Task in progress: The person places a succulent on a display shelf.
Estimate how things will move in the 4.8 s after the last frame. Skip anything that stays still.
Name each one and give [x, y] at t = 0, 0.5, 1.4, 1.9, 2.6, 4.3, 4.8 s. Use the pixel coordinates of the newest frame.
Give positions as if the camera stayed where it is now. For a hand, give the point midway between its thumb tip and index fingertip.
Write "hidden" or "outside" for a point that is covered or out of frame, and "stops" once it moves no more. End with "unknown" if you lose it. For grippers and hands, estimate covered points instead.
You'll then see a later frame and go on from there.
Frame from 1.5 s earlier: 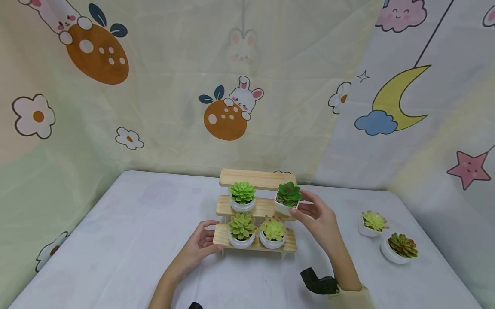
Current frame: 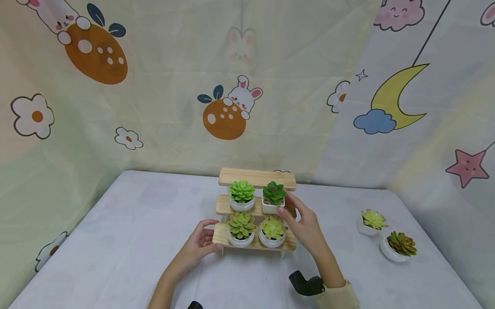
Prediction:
reddish-green succulent in round white pot: [399, 246] [399, 246] [399, 246] [399, 246] [399, 246] [402, 244] [407, 238]
right hand: [282, 200] [282, 201] [296, 202] [339, 201] [392, 216] [407, 248] [411, 239]

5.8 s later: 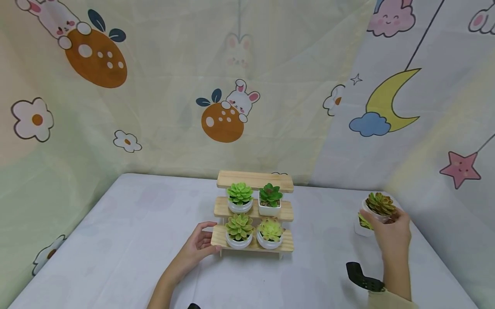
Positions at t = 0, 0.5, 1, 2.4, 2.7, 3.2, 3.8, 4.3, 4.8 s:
reddish-green succulent in round white pot: [380, 208] [358, 199] [328, 182] [247, 164] [242, 168] stops
right hand: [386, 210] [363, 202] [332, 183] [248, 164] [244, 168] [245, 168] [256, 163] [313, 183] [358, 205]

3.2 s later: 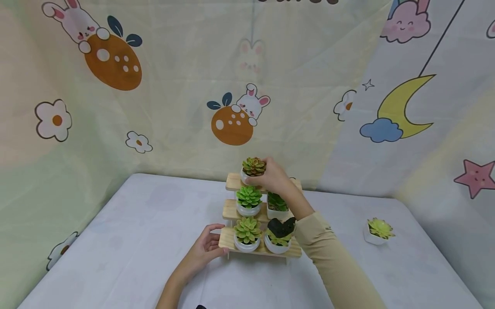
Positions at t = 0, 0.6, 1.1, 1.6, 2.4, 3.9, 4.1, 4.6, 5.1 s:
pale green succulent in angular white pot: [377, 232] [377, 232] [377, 232] [377, 232] [377, 232] [378, 233] [378, 233] [377, 224] [366, 202]
right hand: [254, 171] [265, 166] [323, 187] [369, 212] [393, 230] [387, 233] [386, 233] [382, 225] [370, 203]

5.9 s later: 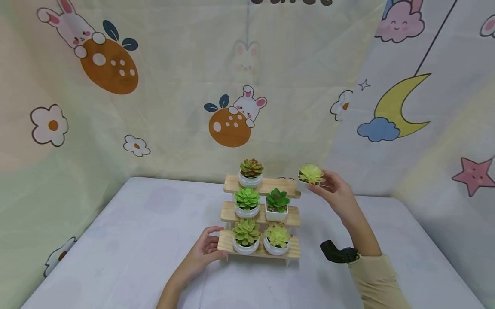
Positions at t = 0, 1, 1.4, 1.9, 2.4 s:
pale green succulent in angular white pot: [310, 178] [285, 176] [280, 175] [272, 173] hidden
right hand: [315, 178] [289, 177] [286, 175] [280, 181] unknown

